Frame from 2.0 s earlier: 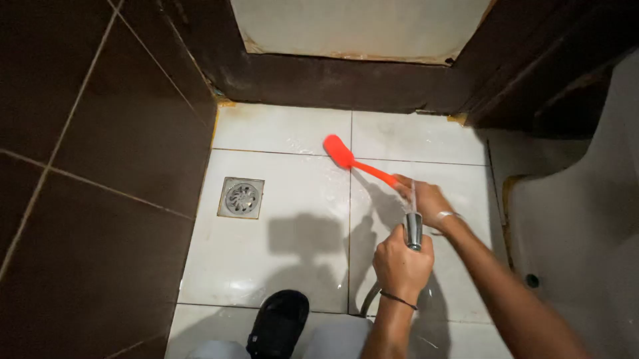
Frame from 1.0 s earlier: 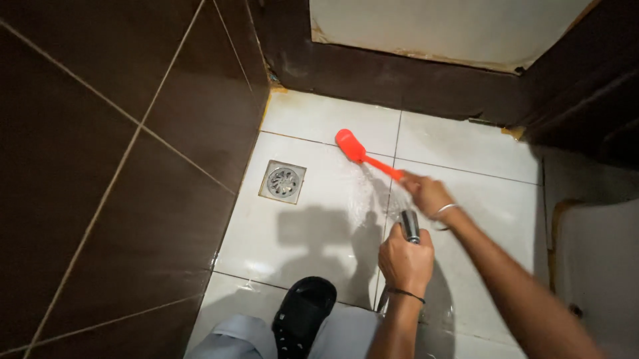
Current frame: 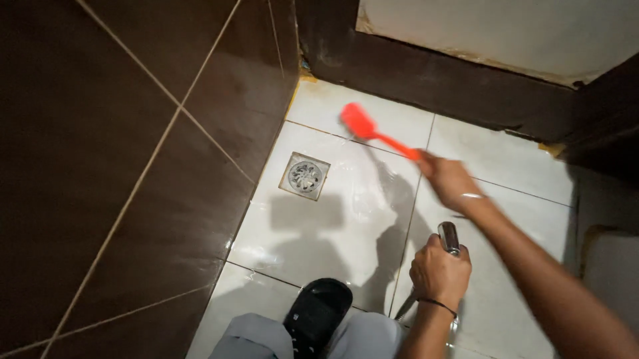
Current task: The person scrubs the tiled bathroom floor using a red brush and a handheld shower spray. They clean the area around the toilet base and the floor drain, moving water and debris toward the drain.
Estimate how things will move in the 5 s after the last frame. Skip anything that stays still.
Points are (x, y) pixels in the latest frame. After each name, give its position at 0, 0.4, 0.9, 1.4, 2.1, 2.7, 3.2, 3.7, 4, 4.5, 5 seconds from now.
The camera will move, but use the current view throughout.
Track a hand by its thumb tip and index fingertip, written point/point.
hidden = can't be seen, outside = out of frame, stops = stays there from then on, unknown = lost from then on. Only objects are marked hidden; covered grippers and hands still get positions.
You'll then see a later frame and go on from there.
red long-handled scrub brush: (384, 140) (539, 173) (530, 198) (519, 188) (519, 193) (424, 170) (563, 207) (410, 171) (480, 164) (376, 154) (385, 124)
chrome handheld spray with hose: (449, 239) (452, 239) (453, 237) (485, 254) (483, 261) (479, 266) (468, 265) (477, 269) (467, 260) (433, 249) (442, 241)
left hand: (459, 248)/(446, 254) (461, 247)/(448, 255) (462, 243)/(449, 251) (489, 265)/(477, 271) (490, 271)/(477, 278) (481, 277)/(468, 279) (473, 275)/(461, 281) (483, 283)/(468, 283) (475, 269)/(461, 273) (435, 252)/(437, 256) (450, 250)/(437, 255)
right hand: (417, 162)/(422, 154) (582, 208)/(576, 203) (554, 223)/(575, 239) (545, 199)/(546, 202) (556, 218)/(560, 225) (451, 188)/(449, 183) (586, 238)/(590, 240) (430, 191)/(430, 183) (512, 190)/(513, 181) (387, 180)/(390, 189) (407, 142)/(404, 143)

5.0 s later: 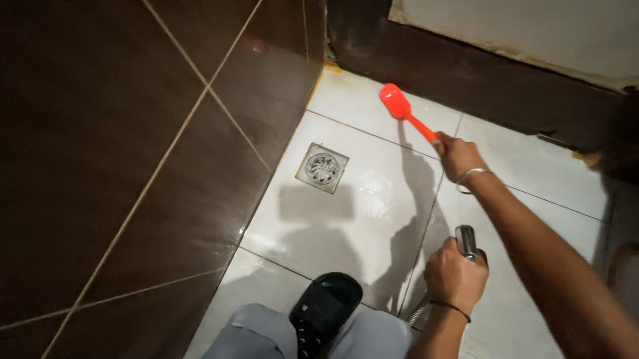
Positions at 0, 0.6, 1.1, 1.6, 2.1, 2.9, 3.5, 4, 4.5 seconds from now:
red long-handled scrub brush: (414, 122) (407, 104) (379, 141) (395, 163) (484, 195) (392, 229) (296, 292) (317, 270) (293, 292)
chrome handheld spray with hose: (466, 242) (468, 232) (458, 230) (457, 225) (462, 234) (303, 262) (257, 324) (256, 329) (256, 334)
left hand: (475, 252)/(460, 256) (477, 241)/(466, 247) (467, 237)/(461, 242) (467, 231)/(455, 236) (473, 242)/(461, 250) (315, 266)/(321, 273) (269, 316)/(274, 332) (270, 322)/(270, 328) (270, 323)/(272, 336)
right hand: (437, 141)/(432, 142) (436, 122)/(431, 125) (428, 155)/(425, 152) (437, 187)/(434, 184) (501, 241)/(503, 234) (462, 277)/(460, 256) (346, 306)/(366, 298) (365, 292)/(379, 285) (332, 308)/(351, 285)

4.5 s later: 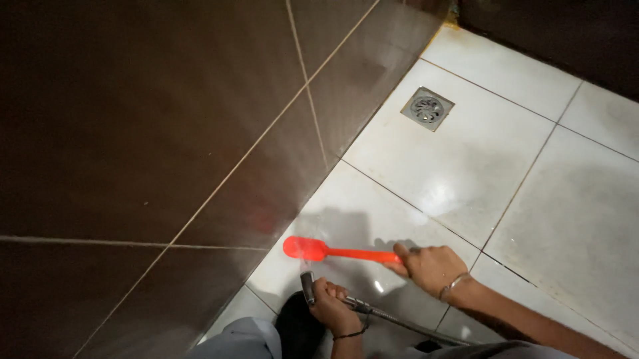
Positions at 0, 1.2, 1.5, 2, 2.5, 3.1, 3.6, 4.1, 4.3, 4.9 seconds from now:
red long-handled scrub brush: (347, 253) (413, 188) (413, 267) (439, 220) outside outside (488, 258) outside outside outside
chrome handheld spray with hose: (309, 288) (332, 281) (341, 284) (373, 288) (428, 302) (499, 301) (485, 260) (564, 293) (628, 307) outside
left hand: (321, 281)/(324, 292) (344, 283)/(346, 292) (351, 290)/(355, 292) (382, 297)/(382, 307) (432, 315)/(432, 322) (500, 317)/(488, 328) (489, 273)/(472, 279) (553, 304)/(550, 305) (622, 318)/(594, 309) outside/(621, 314)
right hand: (386, 270)/(403, 255) (445, 210)/(466, 216) (468, 307)/(476, 296) (480, 261)/(482, 263) outside outside (497, 320)/(488, 294) outside outside/(637, 340) outside

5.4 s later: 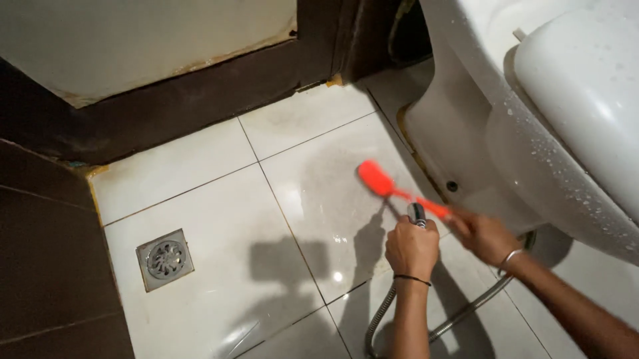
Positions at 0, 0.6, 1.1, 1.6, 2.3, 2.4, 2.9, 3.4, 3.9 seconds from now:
red long-handled scrub brush: (405, 195) (381, 154) (407, 127) (320, 168) (314, 178) (313, 176) (333, 161) (382, 127) (319, 185)
chrome handheld spray with hose: (417, 215) (410, 207) (414, 206) (387, 202) (373, 209) (366, 216) (385, 221) (366, 224) (362, 221)
left hand: (426, 223)/(418, 233) (421, 214)/(416, 223) (422, 214)/(421, 226) (401, 209)/(396, 215) (382, 215)/(368, 203) (378, 217)/(378, 229) (394, 229)/(394, 238) (376, 230)/(379, 246) (374, 222)/(372, 234)
right hand: (451, 225)/(448, 213) (402, 166)/(411, 197) (428, 144)/(425, 137) (377, 174)/(363, 175) (372, 228)/(357, 218) (348, 191)/(344, 183) (357, 176)/(352, 173) (407, 143)/(410, 133) (367, 217)/(355, 188)

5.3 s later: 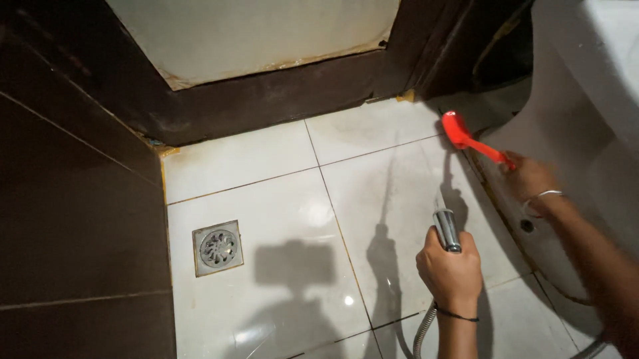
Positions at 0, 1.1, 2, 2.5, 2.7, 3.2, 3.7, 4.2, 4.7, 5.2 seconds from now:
red long-handled scrub brush: (477, 146) (442, 148) (404, 151) (368, 168) (448, 139) (412, 154) (423, 153) (338, 202) (299, 206) (334, 189)
chrome handheld spray with hose: (447, 230) (435, 242) (413, 238) (412, 242) (438, 244) (444, 238) (432, 240) (383, 256) (350, 285) (325, 315)
left hand: (459, 237)/(456, 251) (445, 246)/(446, 259) (424, 242)/(422, 253) (424, 249)/(424, 259) (448, 255)/(446, 267) (453, 246)/(450, 259) (444, 245)/(442, 256) (396, 258)/(392, 267) (362, 286)/(359, 294) (336, 319)/(339, 326)
right hand: (506, 168)/(505, 155) (461, 163)/(459, 161) (423, 167)/(422, 169) (415, 185)/(413, 174) (498, 156)/(492, 152) (435, 172)/(432, 165) (447, 175)/(444, 167) (396, 215)/(383, 204) (327, 234)/(323, 216) (353, 213)/(355, 203)

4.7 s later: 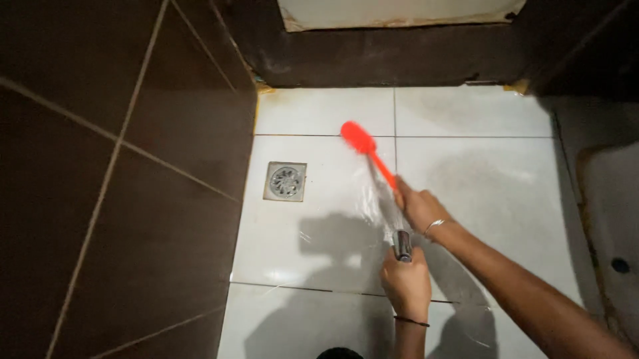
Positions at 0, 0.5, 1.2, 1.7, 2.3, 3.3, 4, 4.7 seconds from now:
red long-handled scrub brush: (378, 163) (416, 158) (413, 167) (341, 212) (314, 211) (348, 151) (361, 111) (313, 116)
chrome handheld spray with hose: (402, 246) (370, 263) (339, 263) (336, 271) (324, 275) (363, 256) (358, 256) (356, 248)
left hand: (415, 250)/(408, 258) (379, 269)/(379, 278) (353, 263)/(357, 270) (350, 269)/(351, 270) (335, 271)/(337, 265) (374, 261)/(377, 273) (369, 261)/(372, 267) (369, 251)/(371, 260)
right hand: (397, 194)/(397, 179) (428, 184)/(431, 177) (452, 181)/(456, 198) (383, 230)/(397, 241) (350, 214)/(376, 224) (380, 168)/(378, 163) (371, 143)/(369, 128) (330, 137)/(334, 126)

